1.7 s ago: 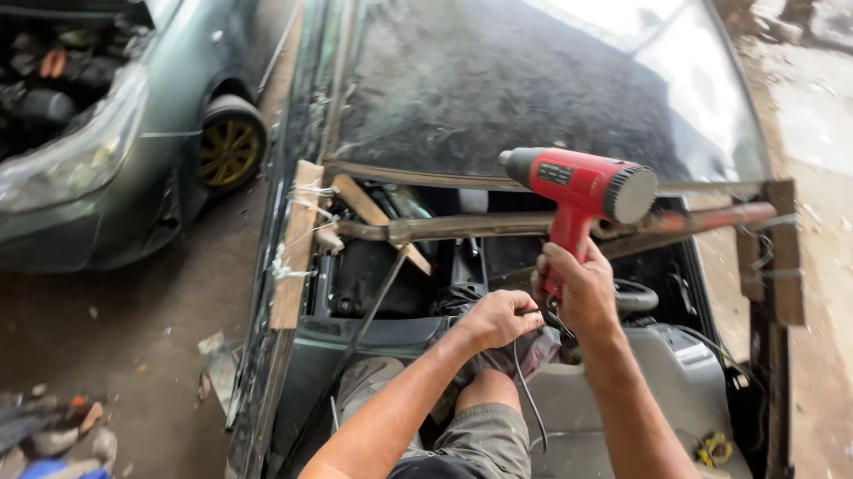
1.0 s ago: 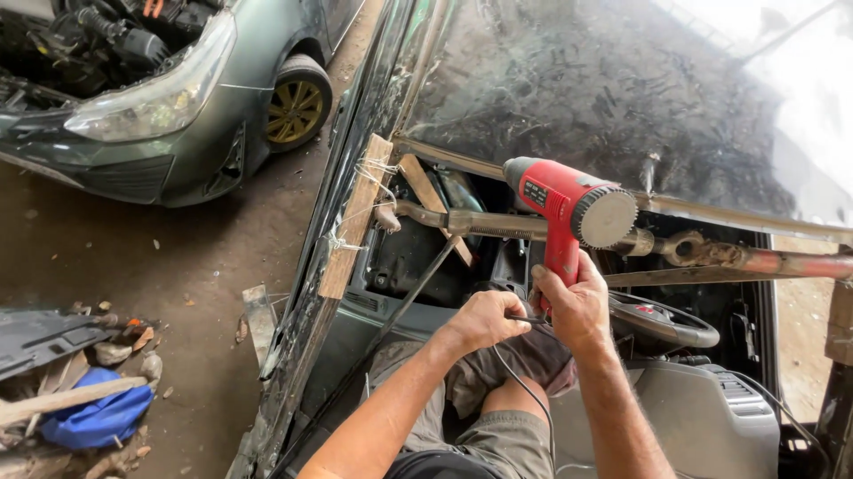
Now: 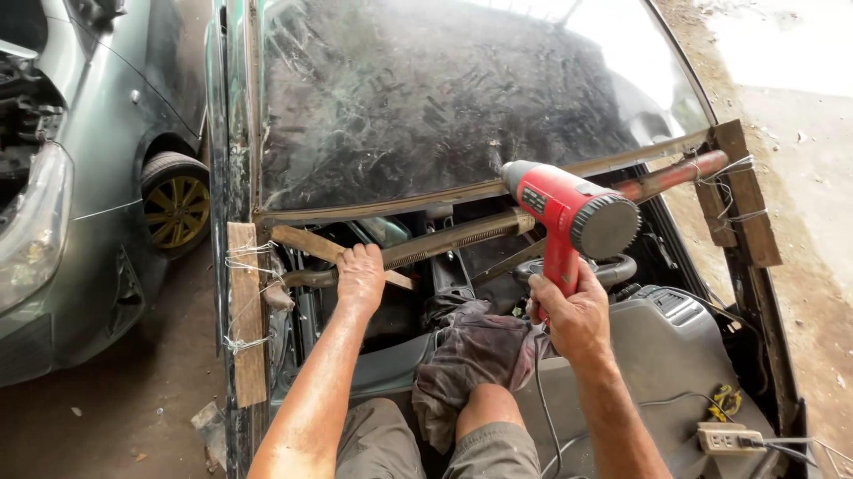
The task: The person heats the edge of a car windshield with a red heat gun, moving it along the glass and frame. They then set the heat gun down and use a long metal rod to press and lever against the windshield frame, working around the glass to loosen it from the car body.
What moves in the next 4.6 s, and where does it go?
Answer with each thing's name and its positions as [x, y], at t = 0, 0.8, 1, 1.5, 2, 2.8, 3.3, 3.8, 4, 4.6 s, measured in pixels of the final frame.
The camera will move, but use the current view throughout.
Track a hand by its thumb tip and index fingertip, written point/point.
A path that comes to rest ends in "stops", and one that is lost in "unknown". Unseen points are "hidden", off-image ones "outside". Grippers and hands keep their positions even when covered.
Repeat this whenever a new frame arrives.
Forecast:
red heat gun: [565, 220] [439, 213] [445, 204] [353, 202] [331, 189] [583, 164] [710, 146] [764, 139] [776, 146] [704, 146]
left hand: [371, 271]/[370, 253] [374, 280]/[375, 267] [374, 281]/[375, 267] [375, 282]/[375, 266] [379, 271]/[369, 273] [379, 287]/[365, 270] [377, 288]/[368, 270] [380, 290]/[368, 277] [382, 288]/[369, 276] [389, 287]/[367, 269]
right hand: [537, 278]/[546, 263] [430, 279]/[437, 260] [432, 272]/[440, 254] [356, 263]/[362, 246] [340, 250]/[348, 224] [560, 228]/[567, 226] [669, 198]/[669, 200] [716, 187]/[718, 190] [724, 191]/[727, 195] [678, 193]/[670, 202]

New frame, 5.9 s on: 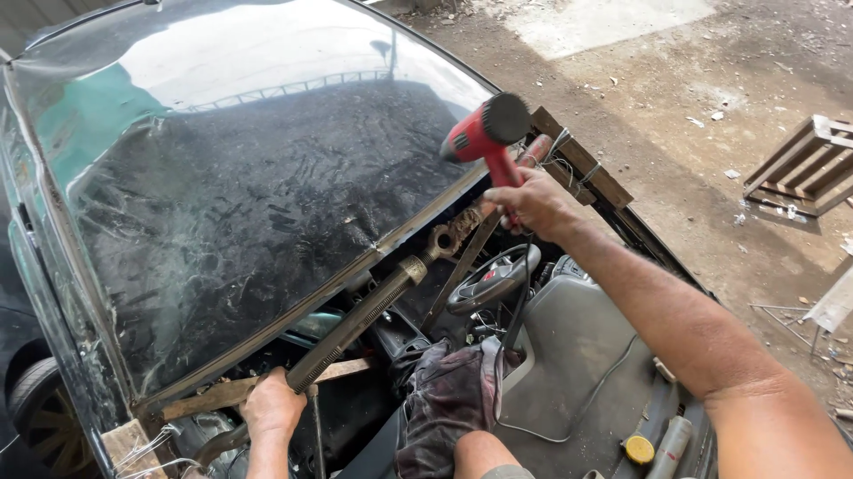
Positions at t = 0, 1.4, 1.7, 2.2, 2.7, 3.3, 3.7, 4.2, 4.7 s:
red heat gun: [486, 134] [345, 225] [284, 254] [215, 336] [206, 372] [208, 372] [210, 371] [218, 301] [173, 230]
left hand: [309, 392]/[286, 382] [297, 370]/[298, 363] [299, 377]/[298, 367] [301, 376]/[296, 362] [295, 377]/[288, 367] [251, 377]/[241, 362] [237, 375]/[237, 351] [294, 368]/[293, 360] [299, 382]/[298, 367]
right hand: [488, 196]/[494, 196] [373, 286]/[382, 279] [320, 312]/[332, 304] [254, 394]/[260, 378] [238, 427]/[231, 404] [240, 428]/[234, 406] [243, 427]/[241, 412] [255, 350]/[258, 333] [220, 279]/[230, 269]

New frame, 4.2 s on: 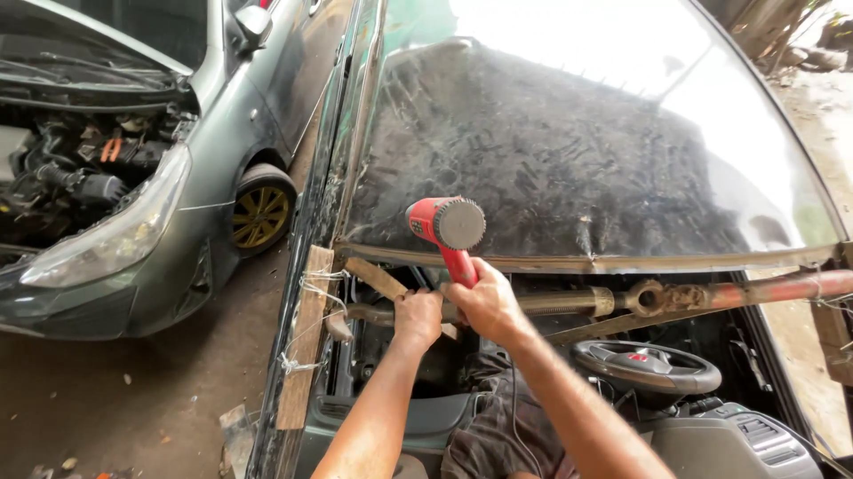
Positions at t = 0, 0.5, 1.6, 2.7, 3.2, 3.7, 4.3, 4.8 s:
red heat gun: [445, 226] [453, 149] [518, 113] [759, 120] [648, 160] [736, 179] [732, 219] [633, 225]
left hand: [433, 310]/[436, 303] [432, 325]/[437, 312] [428, 326]/[432, 314] [428, 332]/[429, 315] [437, 327]/[431, 312] [438, 333]/[427, 312] stops
right hand: [448, 284]/[453, 271] [459, 210]/[467, 206] [504, 175]/[512, 173] [717, 179]/[718, 180] [625, 225]/[627, 224] [705, 235]/[707, 240] [716, 266]/[704, 281] [622, 280]/[609, 284]

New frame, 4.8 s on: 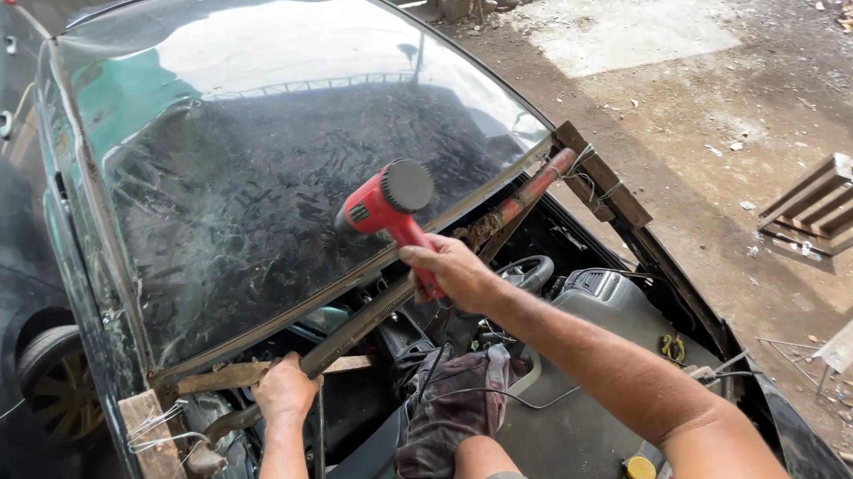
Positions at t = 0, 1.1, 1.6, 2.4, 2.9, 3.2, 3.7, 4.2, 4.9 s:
red heat gun: [388, 204] [492, 165] [368, 253] [447, 196] [427, 217] [386, 248] [412, 236] [517, 162] [467, 202]
left hand: [320, 380]/[298, 370] [308, 381]/[297, 366] [309, 381]/[295, 369] [305, 382]/[294, 369] [299, 382]/[292, 371] [301, 380]/[294, 368] [312, 382]/[295, 371] stops
right hand: [404, 252]/[403, 259] [506, 195]/[499, 207] [394, 289]/[395, 297] [466, 232]/[461, 242] [445, 256]/[442, 262] [410, 286]/[408, 290] [432, 274]/[431, 282] [525, 194]/[519, 206] [486, 237]/[481, 247]

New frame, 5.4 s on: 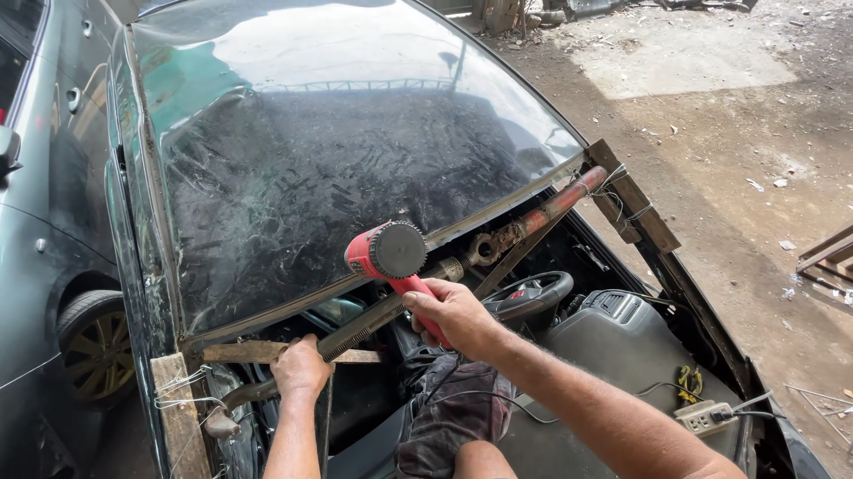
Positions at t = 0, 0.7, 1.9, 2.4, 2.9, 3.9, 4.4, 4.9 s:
red heat gun: [388, 258] [554, 183] [567, 155] [605, 207] outside [711, 442] [728, 447] [646, 429]
left hand: [328, 365]/[316, 350] [334, 365]/[318, 349] [337, 362]/[322, 349] [331, 345]/[315, 331] [326, 335]/[307, 319] unknown
right hand: [409, 295]/[403, 295] [550, 219]/[545, 229] [564, 191]/[556, 192] [569, 251]/[547, 239] [722, 403]/[726, 364] [635, 454]/[662, 452] [634, 449]/[660, 453] [582, 432]/[612, 451]

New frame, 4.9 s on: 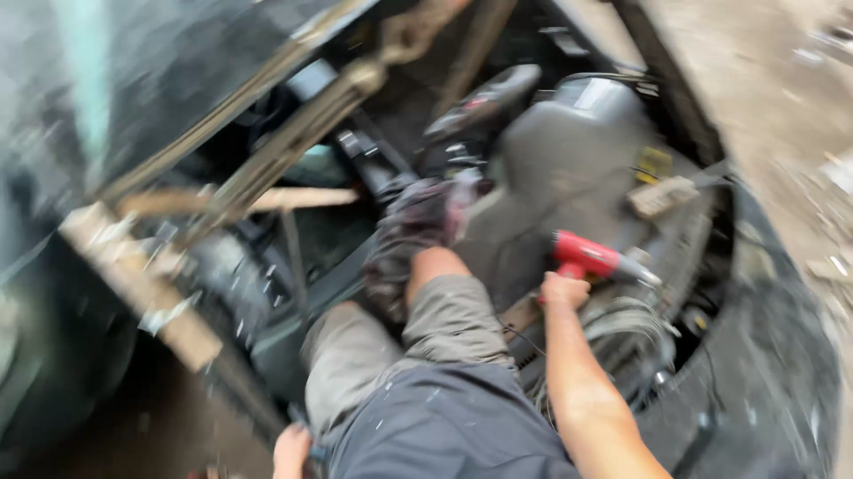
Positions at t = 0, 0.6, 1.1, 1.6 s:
red heat gun: [588, 257] [562, 265] stops
long thin metal rod: [297, 266] [294, 305] [306, 326] [294, 320]
left hand: [310, 425]/[308, 422] [326, 401]/[320, 413] [331, 444]/[332, 451] [339, 439]/[335, 445]
right hand: [548, 273]/[578, 287] [581, 303]/[587, 308] [614, 343]/[629, 345] [466, 274]/[472, 259]

